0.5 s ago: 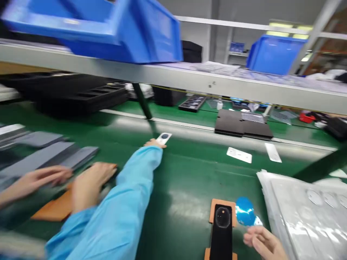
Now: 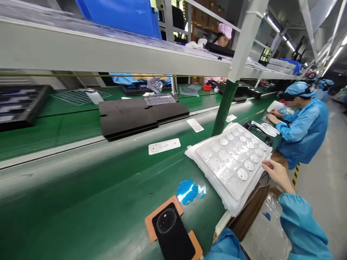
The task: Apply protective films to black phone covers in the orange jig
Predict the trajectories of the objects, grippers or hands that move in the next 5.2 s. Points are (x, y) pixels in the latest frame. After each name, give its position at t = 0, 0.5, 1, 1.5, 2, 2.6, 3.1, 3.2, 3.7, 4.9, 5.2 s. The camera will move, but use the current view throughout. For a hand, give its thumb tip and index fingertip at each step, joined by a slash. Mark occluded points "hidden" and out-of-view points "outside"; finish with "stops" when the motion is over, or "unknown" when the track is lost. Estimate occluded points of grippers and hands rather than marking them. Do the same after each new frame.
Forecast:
white phone back cover with grey inner side: hidden (102, 216) outside outside (116, 252) (137, 242) (135, 238) (143, 235) (113, 245) (174, 242) (173, 243)
round white camera piece: (242, 174) (247, 173) (176, 223) (156, 231) outside outside outside outside outside hidden hidden
round blue protective film: hidden (125, 196) (93, 250) outside (141, 234) (146, 223) (150, 215) (151, 210) (186, 193) (178, 197) (178, 197)
right hand: (261, 165)/(260, 164) (245, 177)/(244, 170) (185, 216)/(179, 212) (169, 236)/(159, 236) (141, 242)/(141, 239) (146, 229)/(144, 231) (159, 217)/(160, 214) (153, 223)/(153, 220) (192, 188)/(196, 191) (180, 223)/(166, 220) (181, 224)/(166, 219)

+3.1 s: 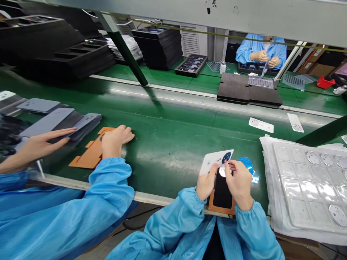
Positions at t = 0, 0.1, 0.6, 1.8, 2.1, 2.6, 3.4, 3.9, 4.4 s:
white phone back cover with grey inner side: (216, 162) (221, 164) (207, 155) (225, 186) (224, 186) (224, 186) (246, 178) (247, 180) (226, 159)
round blue protective film: (227, 157) (230, 156) (245, 167) stops
left hand: (216, 163)/(218, 158) (221, 168)/(224, 161) (206, 155)/(209, 152) (220, 179)/(223, 173) (217, 184)/(224, 173) (216, 189)/(224, 177) (239, 182)/(242, 181) (238, 183)/(242, 183) (223, 176)/(221, 170)
right hand: (231, 164)/(230, 163) (228, 164)/(226, 162) (252, 168)/(252, 174) (234, 180)/(227, 170) (233, 182)/(227, 169) (237, 192)/(228, 177) (249, 179)/(249, 175) (249, 180)/(249, 176) (237, 183)/(244, 169)

